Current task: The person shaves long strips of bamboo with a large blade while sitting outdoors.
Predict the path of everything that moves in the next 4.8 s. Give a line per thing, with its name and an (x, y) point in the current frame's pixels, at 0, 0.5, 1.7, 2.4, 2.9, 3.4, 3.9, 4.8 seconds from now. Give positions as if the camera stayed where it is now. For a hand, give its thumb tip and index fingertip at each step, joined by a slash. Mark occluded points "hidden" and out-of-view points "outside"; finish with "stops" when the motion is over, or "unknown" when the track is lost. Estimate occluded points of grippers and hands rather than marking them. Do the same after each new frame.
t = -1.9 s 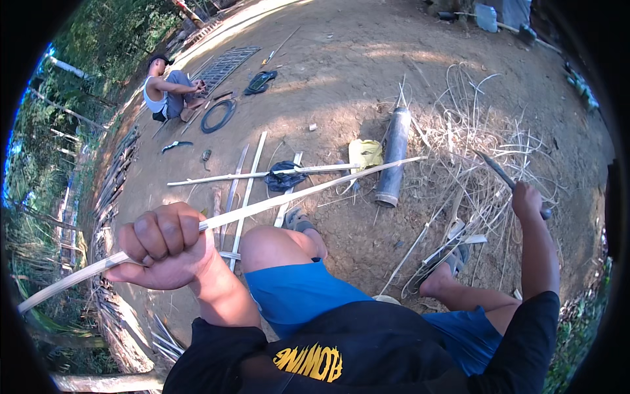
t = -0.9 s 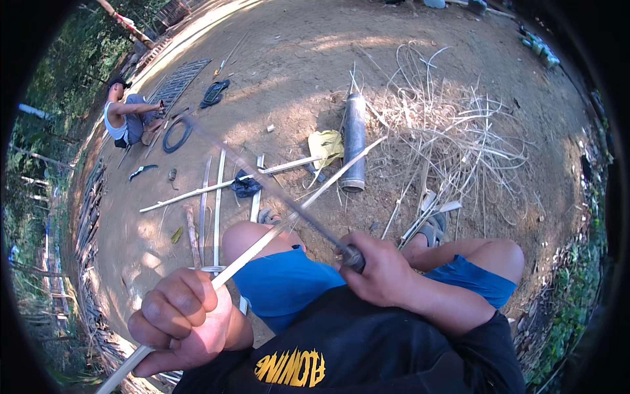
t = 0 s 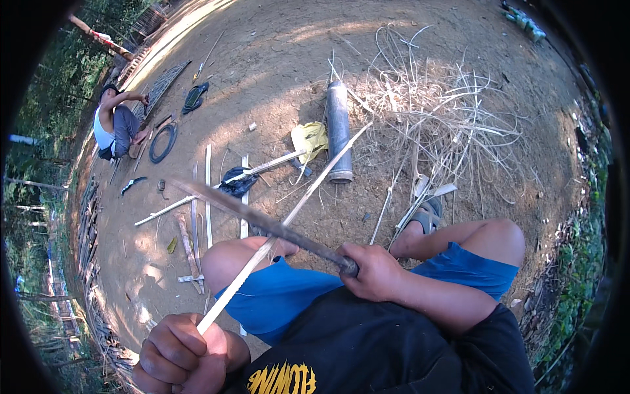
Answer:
long bamboo strip: (264, 251) (263, 246) (264, 202) (259, 183) (255, 173) (253, 168) (255, 163) (233, 190)
machete with dark handle: (271, 227) (339, 175) (312, 173) (345, 154) (329, 144) (375, 144) (372, 142) (336, 124)
left hand: outside/(175, 385) outside/(169, 380) (106, 378)/(128, 343) (66, 336)/(90, 307) (40, 291)/(53, 283) (26, 248)/(41, 247) (22, 221)/(37, 223) (84, 306)/(101, 309)
right hand: (345, 272)/(341, 255) (370, 234)/(370, 225) (357, 213)/(356, 205) (365, 188)/(363, 180) (362, 181)/(362, 175) (383, 173)/(384, 169) (388, 170)/(388, 166) (354, 185)/(356, 178)

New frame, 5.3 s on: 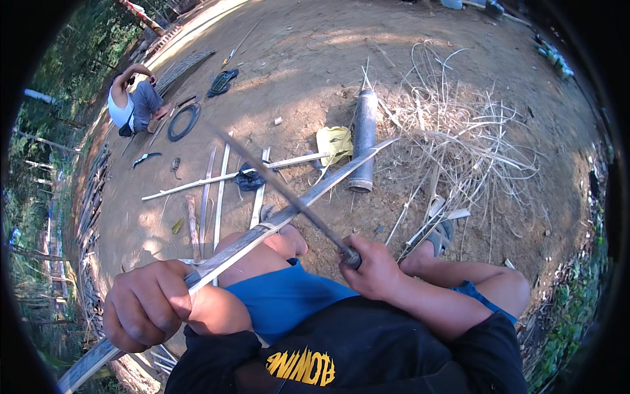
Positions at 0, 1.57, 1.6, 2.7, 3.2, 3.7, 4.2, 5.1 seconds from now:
long bamboo strip: (252, 237) (255, 198) (255, 196) (196, 206) (205, 220) (224, 221) (231, 205) (219, 203)
machete with dark handle: (287, 196) (375, 168) (371, 166) (239, 181) (249, 190) (292, 181) (317, 162) (242, 190)
left hand: (126, 345)/(147, 343) (81, 305)/(109, 289) (80, 304)/(108, 289) (90, 285)/(102, 240) (92, 299)/(107, 266) (96, 319)/(118, 287) (85, 303)/(110, 274) (86, 292)/(105, 254)
right hand: (344, 262)/(343, 248) (383, 206)/(384, 198) (379, 205)/(381, 196) (292, 246)/(301, 233) (308, 248)/(310, 230) (335, 234)/(336, 222) (345, 215)/(348, 207) (311, 237)/(312, 223)

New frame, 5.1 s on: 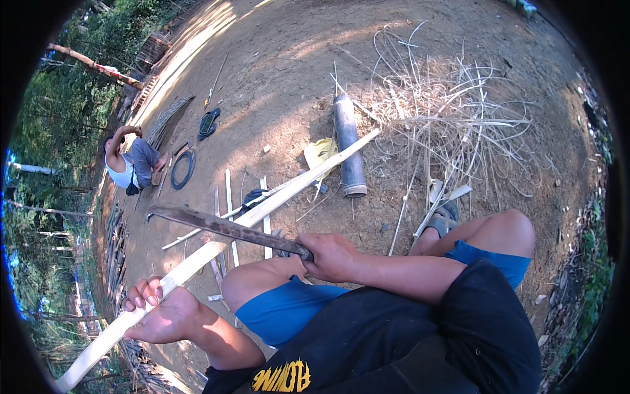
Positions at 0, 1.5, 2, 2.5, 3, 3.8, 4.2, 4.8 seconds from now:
long bamboo strip: (215, 247) (224, 236) (224, 234) (229, 229) (229, 230) (227, 229) (229, 218) (227, 215)
machete with dark handle: (234, 230) (349, 162) (387, 164) (342, 166) (334, 160) (392, 174) (303, 163) (302, 164)
left hand: (123, 337)/(133, 306) (120, 330)/(130, 301) (119, 330)/(131, 303) (116, 335)/(133, 308) (114, 334)/(132, 307) (115, 326)/(133, 302) (110, 319)/(126, 295) (104, 315)/(125, 291)
right hand: (304, 256)/(303, 244) (373, 205)/(373, 196) (385, 201)/(388, 193) (360, 201)/(361, 190) (356, 202)/(357, 189) (385, 194)/(390, 190) (339, 199)/(340, 190) (342, 202)/(342, 192)

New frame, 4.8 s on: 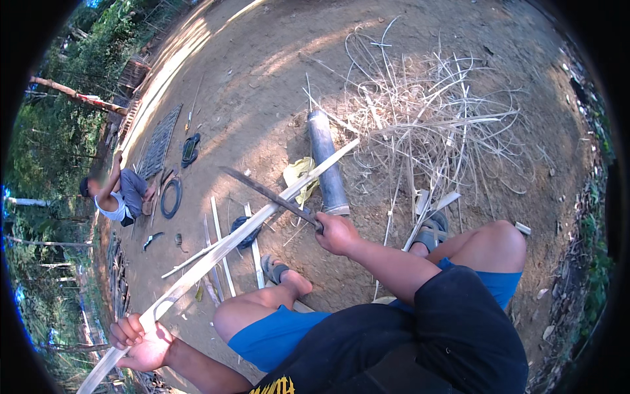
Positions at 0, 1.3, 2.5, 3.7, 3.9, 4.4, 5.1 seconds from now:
long bamboo strip: (205, 266) (211, 253) (224, 231) (224, 230) (227, 226) (207, 239) (200, 267)
machete with dark handle: (276, 198) (295, 177) (295, 175) (375, 158) (380, 159) (375, 186) (287, 200)
left hand: (113, 366)/(126, 347) (103, 354)/(117, 337) (74, 319)/(86, 306) (77, 322)/(87, 307) (80, 320)/(91, 305) (87, 327)/(100, 315) (88, 356)/(103, 347)
right hand: (320, 233)/(320, 221) (327, 215)/(328, 206) (342, 196)/(341, 190) (388, 185)/(390, 183) (381, 186)/(385, 186) (368, 210)/(371, 212) (318, 237)/(319, 227)

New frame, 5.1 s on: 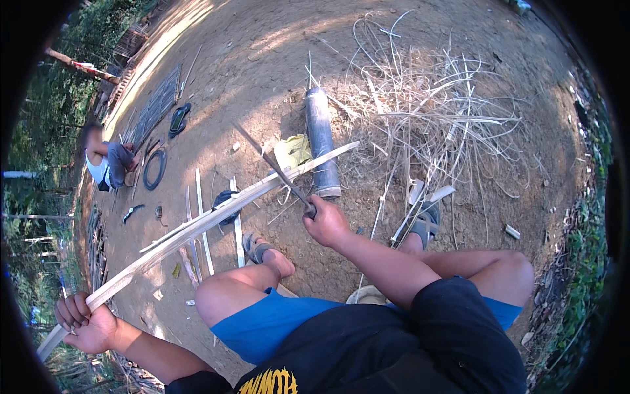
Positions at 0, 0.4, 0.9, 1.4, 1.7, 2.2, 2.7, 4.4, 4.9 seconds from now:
long bamboo strip: (179, 239) (189, 246) (196, 239) (201, 225) (203, 219) stops
machete with dark handle: (280, 172) (314, 170) (307, 161) (295, 165) (340, 163) (371, 165) (356, 162) (353, 163) (339, 159)
left hand: (58, 339)/(72, 329) (61, 350)/(75, 341) (55, 348)/(65, 336) (39, 319)/(52, 315) unknown
right hand: (309, 215)/(311, 204) (328, 208)/(329, 199) (331, 205)/(333, 196) (341, 196)/(341, 189) (354, 192)/(356, 186) (377, 191)/(378, 187) (371, 189)/(372, 187) (370, 194)/(371, 190) (366, 194)/(367, 189)

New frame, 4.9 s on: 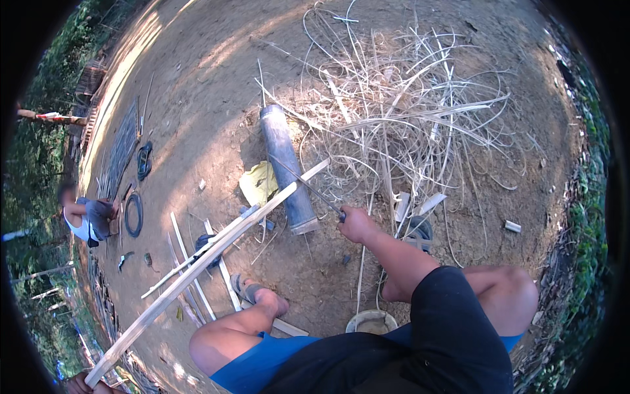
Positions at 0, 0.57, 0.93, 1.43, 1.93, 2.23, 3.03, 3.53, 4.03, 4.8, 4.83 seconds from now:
long bamboo strip: (185, 281) (185, 283) (185, 280) (159, 307) (162, 330) (190, 343) (243, 363) (216, 344) (236, 358) (269, 386) (270, 386)
machete with dark handle: (309, 187) (340, 182) (346, 183) (347, 191) (334, 200) (303, 209) (299, 168) (210, 174) (315, 199) (242, 276) (254, 259)
right hand: (345, 222)/(346, 214) (353, 215)/(356, 208) (359, 215)/(362, 213) (349, 219)/(352, 222) (321, 230)/(324, 235) (282, 237)/(292, 238) (274, 194)/(278, 193) (211, 287)/(231, 242) (358, 326)/(371, 311) (435, 288)/(444, 284) (451, 278)/(462, 273)

